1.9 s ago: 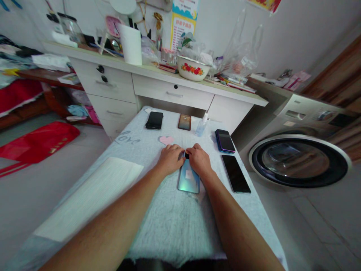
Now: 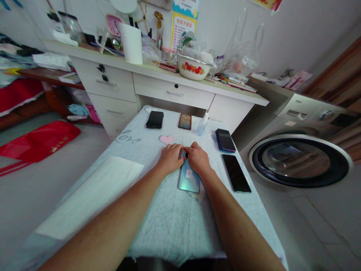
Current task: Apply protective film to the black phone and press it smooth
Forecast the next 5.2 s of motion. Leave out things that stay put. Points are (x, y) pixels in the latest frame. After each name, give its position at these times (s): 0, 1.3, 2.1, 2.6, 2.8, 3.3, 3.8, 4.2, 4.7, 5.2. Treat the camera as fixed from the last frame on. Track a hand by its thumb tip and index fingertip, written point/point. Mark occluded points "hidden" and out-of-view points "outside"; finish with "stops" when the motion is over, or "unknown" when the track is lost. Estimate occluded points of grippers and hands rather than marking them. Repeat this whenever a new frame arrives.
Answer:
right hand: (187, 153)/(183, 151) (192, 151)/(190, 152) (195, 150)/(192, 151) (191, 151)/(187, 151) (189, 150)/(186, 152) (191, 150)/(190, 153) (190, 150)/(188, 152) (189, 157)/(187, 159) (188, 159)/(185, 161) (189, 161)/(185, 162)

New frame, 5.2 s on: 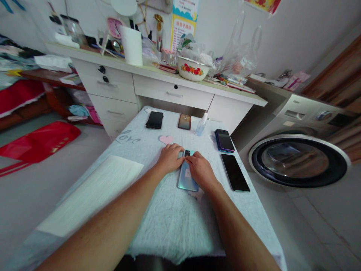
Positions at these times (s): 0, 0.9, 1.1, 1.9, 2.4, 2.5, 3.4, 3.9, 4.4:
right hand: (189, 160)/(185, 162) (188, 165)/(183, 168) (189, 164)/(185, 166) (187, 167)/(184, 173) (186, 169)/(183, 175) (186, 169)/(183, 175) (186, 169)/(182, 172) (189, 166)/(185, 170) (188, 167)/(186, 172)

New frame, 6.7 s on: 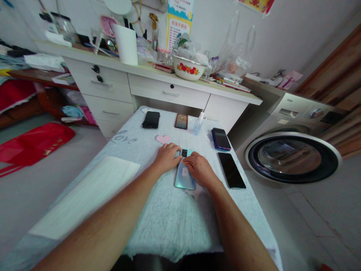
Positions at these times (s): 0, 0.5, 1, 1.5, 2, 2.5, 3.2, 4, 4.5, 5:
right hand: (187, 162)/(182, 165) (190, 161)/(185, 163) (186, 164)/(182, 168) (183, 169)/(179, 173) (185, 166)/(180, 170) (188, 163)/(183, 165) stops

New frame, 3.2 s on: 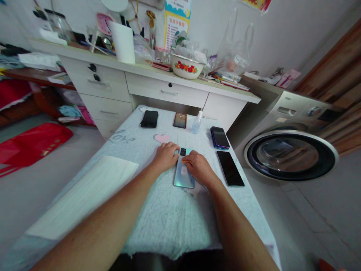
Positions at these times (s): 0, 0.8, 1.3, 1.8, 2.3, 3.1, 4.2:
right hand: (186, 162)/(182, 165) (186, 160)/(182, 162) (186, 160)/(181, 162) (185, 161)/(180, 164) (187, 160)/(183, 161) (194, 155)/(190, 155) (181, 164)/(176, 167)

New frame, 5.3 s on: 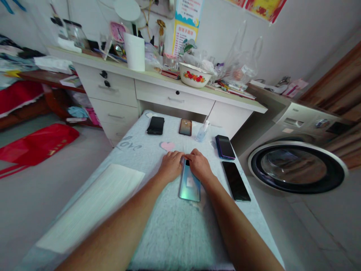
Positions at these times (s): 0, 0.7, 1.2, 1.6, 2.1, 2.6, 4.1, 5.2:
right hand: (189, 158)/(184, 159) (189, 166)/(180, 165) (189, 160)/(183, 160) (192, 158)/(188, 158) (194, 159)/(190, 159) (191, 161)/(185, 163) (190, 158)/(185, 158) (188, 170)/(180, 175)

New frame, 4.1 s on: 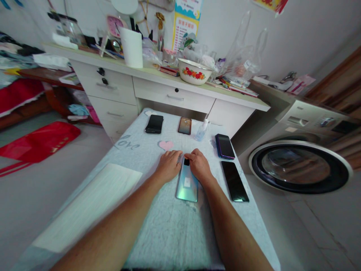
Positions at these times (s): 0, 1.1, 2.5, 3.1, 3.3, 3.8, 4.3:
right hand: (189, 158)/(183, 157) (186, 170)/(178, 174) (191, 158)/(187, 159) (191, 162)/(188, 165) (191, 166)/(186, 168) (189, 175)/(182, 180) (192, 164)/(186, 163)

